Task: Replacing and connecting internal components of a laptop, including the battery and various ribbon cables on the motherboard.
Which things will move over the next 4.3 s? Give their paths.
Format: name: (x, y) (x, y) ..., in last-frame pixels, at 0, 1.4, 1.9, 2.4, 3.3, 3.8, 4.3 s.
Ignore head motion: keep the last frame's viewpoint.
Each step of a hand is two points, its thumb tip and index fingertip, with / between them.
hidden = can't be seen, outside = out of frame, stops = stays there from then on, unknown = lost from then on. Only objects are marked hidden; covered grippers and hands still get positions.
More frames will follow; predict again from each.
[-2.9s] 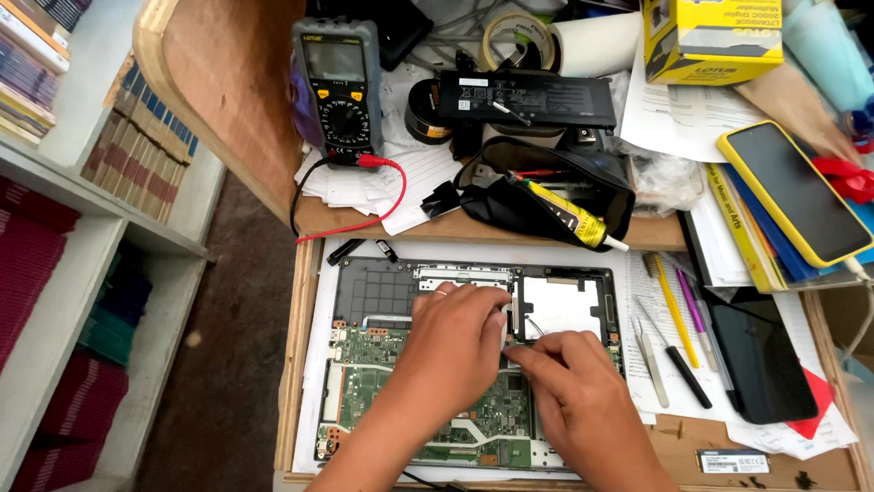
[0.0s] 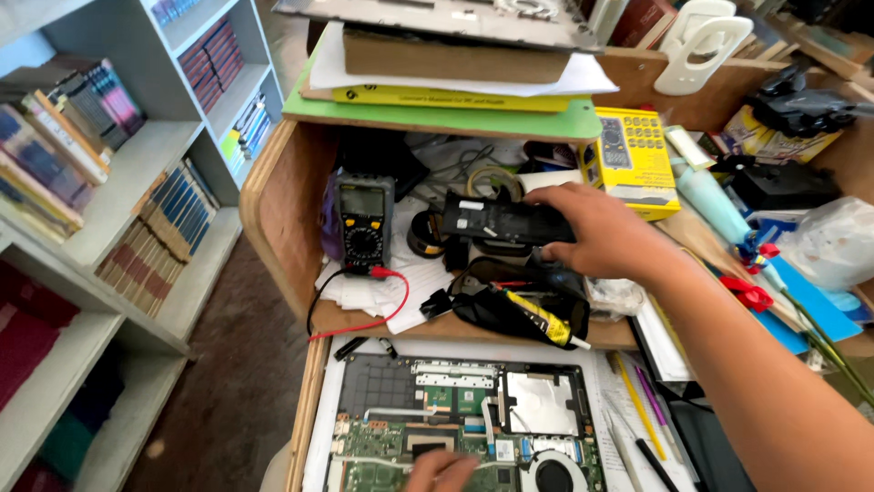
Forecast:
black laptop battery: (509, 221) (430, 378) (408, 396) (391, 409) (384, 436) (375, 449) (382, 426)
left hand: (473, 463)/(480, 457) (435, 463)/(422, 420) (335, 468)/(327, 418) (357, 442)/(373, 356) (350, 480)/(347, 390) outside/(340, 406) (348, 464)/(349, 379)
right hand: (550, 255)/(529, 201) (474, 424)/(455, 357) (448, 437)/(434, 371) (436, 447)/(429, 372) (420, 369)/(418, 372) (394, 366)/(404, 363) (443, 361)/(443, 350)

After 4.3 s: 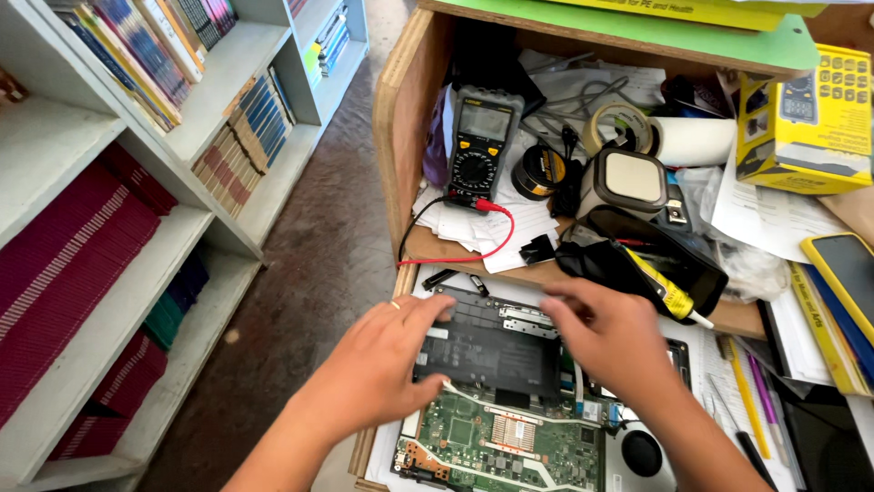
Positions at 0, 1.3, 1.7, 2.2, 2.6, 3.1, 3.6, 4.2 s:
black laptop battery: (478, 357) (502, 339) (509, 336) stops
left hand: (439, 385)/(450, 304) (463, 361)/(478, 294) (472, 360)/(485, 293) stops
right hand: (546, 304)/(543, 294) (616, 408)/(620, 375) (620, 407)/(624, 374) (620, 405)/(616, 380) (618, 406)/(610, 389) stops

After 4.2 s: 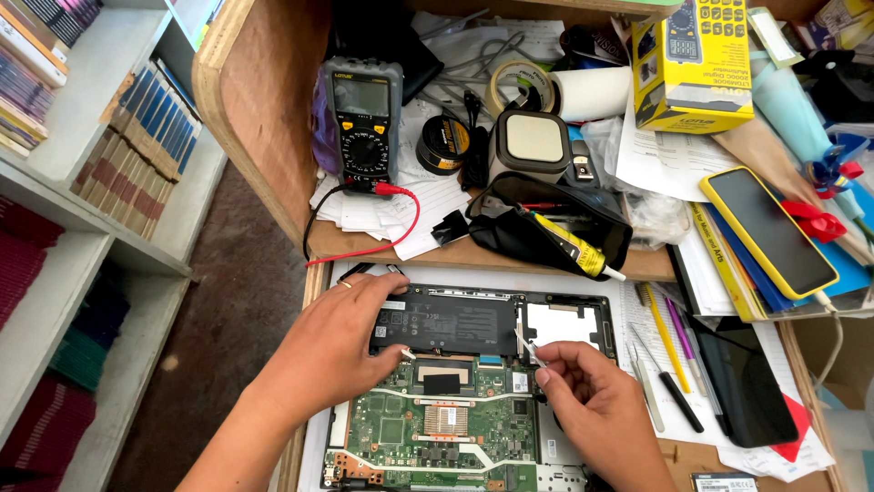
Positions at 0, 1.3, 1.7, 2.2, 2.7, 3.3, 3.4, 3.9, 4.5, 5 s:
white ribbon cable with blue tip: (529, 348) (531, 348) (532, 350) (532, 350) (531, 351) (532, 351) (532, 351) (533, 351) (512, 355) (502, 349)
right hand: (545, 375)/(535, 360) (546, 372)/(537, 356) (545, 372)/(536, 357) (545, 373)/(534, 358) (546, 373)/(535, 358) (544, 372)/(533, 358) (544, 371)/(534, 357) (545, 374)/(535, 352) (539, 377)/(531, 361) (529, 380)/(512, 360)

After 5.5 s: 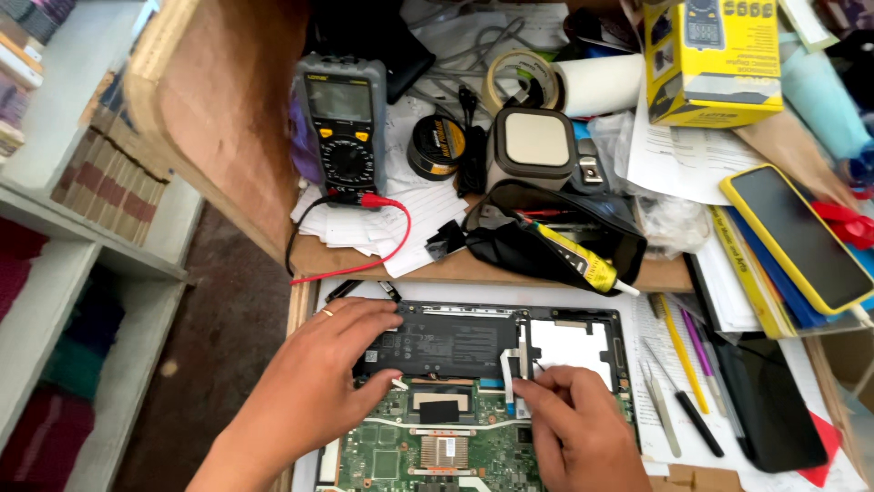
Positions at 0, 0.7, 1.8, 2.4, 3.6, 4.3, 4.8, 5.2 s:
black laptop battery: (437, 346) (431, 346) (424, 349) (422, 350) (401, 349) (425, 346) (394, 323) (430, 341)
silver metal tweezers: (661, 409) (661, 409) (661, 409) (661, 409) (661, 409) (671, 409) (678, 408) (581, 394)
left hand: (394, 375)/(400, 323) (394, 375)/(399, 313) (340, 378)/(358, 317) (338, 371)/(357, 318) (337, 373)/(331, 311) (344, 375)/(352, 311) (343, 349)/(355, 285) (348, 375)/(359, 311)
right hand: (541, 406)/(518, 383) (512, 381)/(542, 430) (541, 404)/(520, 383) (527, 405)/(515, 391) (396, 384)/(386, 391) (600, 374)/(592, 370) (662, 403)/(666, 392) (584, 426)/(600, 392)

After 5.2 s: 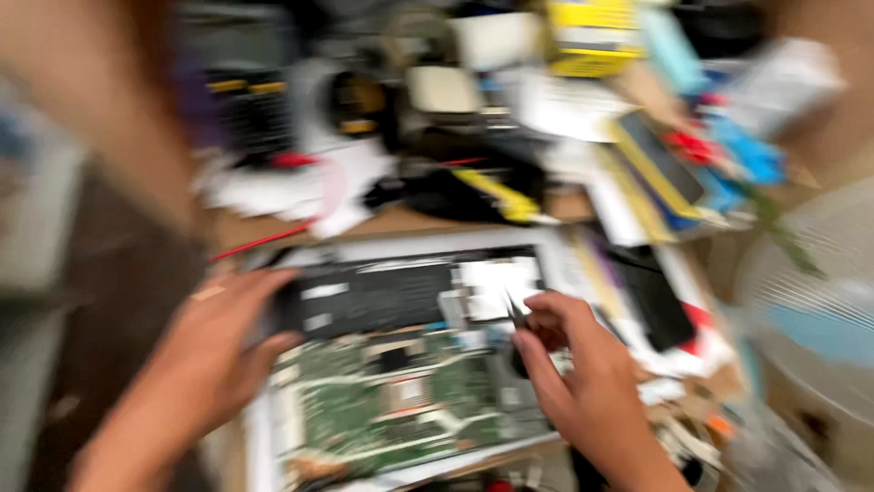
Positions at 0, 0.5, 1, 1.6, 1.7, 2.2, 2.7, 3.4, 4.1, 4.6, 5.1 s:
black laptop battery: (371, 297) (357, 304) (354, 303) (358, 299) stops
silver metal tweezers: (516, 313) (329, 333) (330, 336) (330, 336) (329, 336) (330, 336) (331, 331) (340, 323) (335, 325) (339, 330) (324, 331)
left hand: (290, 346)/(292, 276) (283, 351)/(277, 282) (281, 348)/(277, 280) (282, 350)/(279, 281) (280, 352)/(285, 286) (279, 351)/(286, 289) (291, 340)/(289, 292) (315, 342)/(299, 281) (313, 340)/(298, 282) (313, 341)/(297, 280) (296, 333)/(308, 323)
right hand: (522, 338)/(532, 306) (356, 319)/(330, 319) (367, 325)/(338, 325) (349, 328)/(342, 326) (347, 327)/(342, 325) (352, 333)/(342, 328) (350, 325)/(346, 321) (362, 314)/(355, 310) (356, 316)/(352, 312) (360, 320)/(356, 318) (346, 323)/(340, 320)

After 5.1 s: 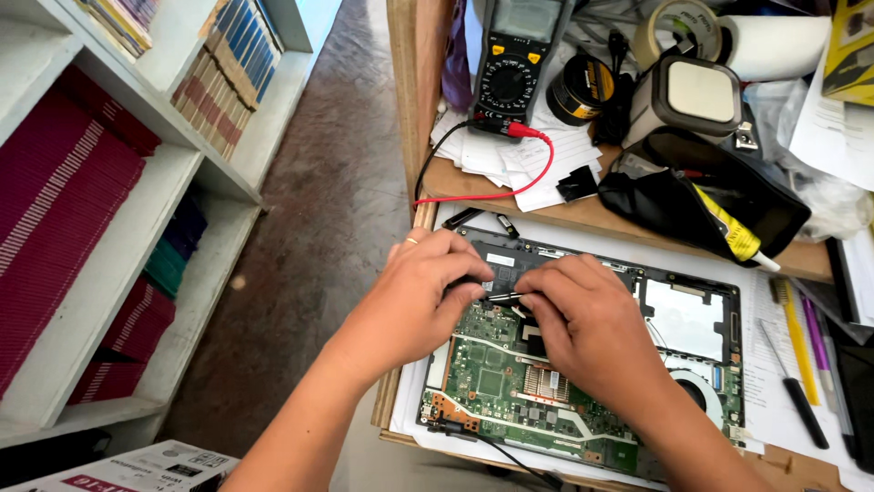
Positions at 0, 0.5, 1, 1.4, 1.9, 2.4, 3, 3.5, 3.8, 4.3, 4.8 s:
silver metal tweezers: (507, 295) (509, 291) (507, 298) (501, 302) (500, 302) (505, 302) (693, 304) (768, 394) stops
black-handled screwdriver: (799, 396) (799, 396) (799, 396) (799, 396) (799, 396) (799, 396) (803, 390) (806, 385) (821, 391) outside (528, 270)
left hand: (479, 288)/(490, 283) (479, 274)/(494, 282) (474, 284)/(485, 280) (476, 295)/(482, 291) (475, 293)/(481, 293) (481, 300)/(483, 290) (486, 293)/(487, 287) (457, 287)/(458, 277) unknown
right hand: (527, 296)/(521, 290) (529, 292)/(523, 286) (526, 298)/(521, 294) (523, 300)/(514, 299) (523, 300)/(512, 299) (523, 300)/(510, 298) (717, 325)/(711, 304) (771, 411)/(780, 388) (824, 406)/(824, 395) outside (552, 262)/(551, 228)

